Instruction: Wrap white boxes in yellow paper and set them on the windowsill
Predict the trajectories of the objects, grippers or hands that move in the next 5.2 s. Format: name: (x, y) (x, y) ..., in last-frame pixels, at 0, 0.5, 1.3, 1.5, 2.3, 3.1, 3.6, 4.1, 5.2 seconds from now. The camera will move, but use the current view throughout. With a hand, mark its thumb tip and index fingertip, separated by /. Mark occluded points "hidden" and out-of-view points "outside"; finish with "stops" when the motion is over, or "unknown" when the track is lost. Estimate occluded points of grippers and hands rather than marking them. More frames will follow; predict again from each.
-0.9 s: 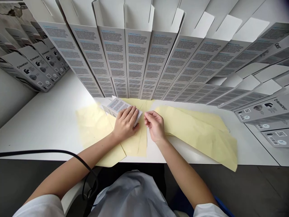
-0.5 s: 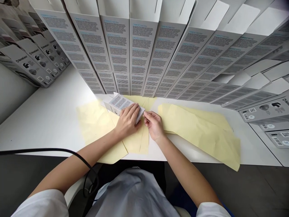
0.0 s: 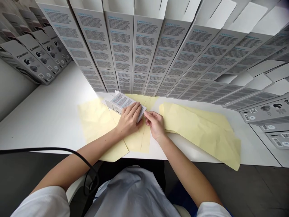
white printed carton box: (126, 105) (125, 106) (124, 107) (124, 107) (124, 111) (228, 111) outside outside outside
left hand: (142, 118)/(143, 106) (141, 118)/(143, 107) (142, 117)/(142, 107) (141, 119)/(143, 108) (139, 120)/(142, 107) (171, 116)/(174, 104) (258, 137)/(267, 123) (271, 146)/(273, 135) (173, 118)/(175, 113)
right hand: (144, 112)/(146, 117) (140, 112)/(145, 107) (140, 116)/(144, 109) (144, 109)/(147, 112) unknown

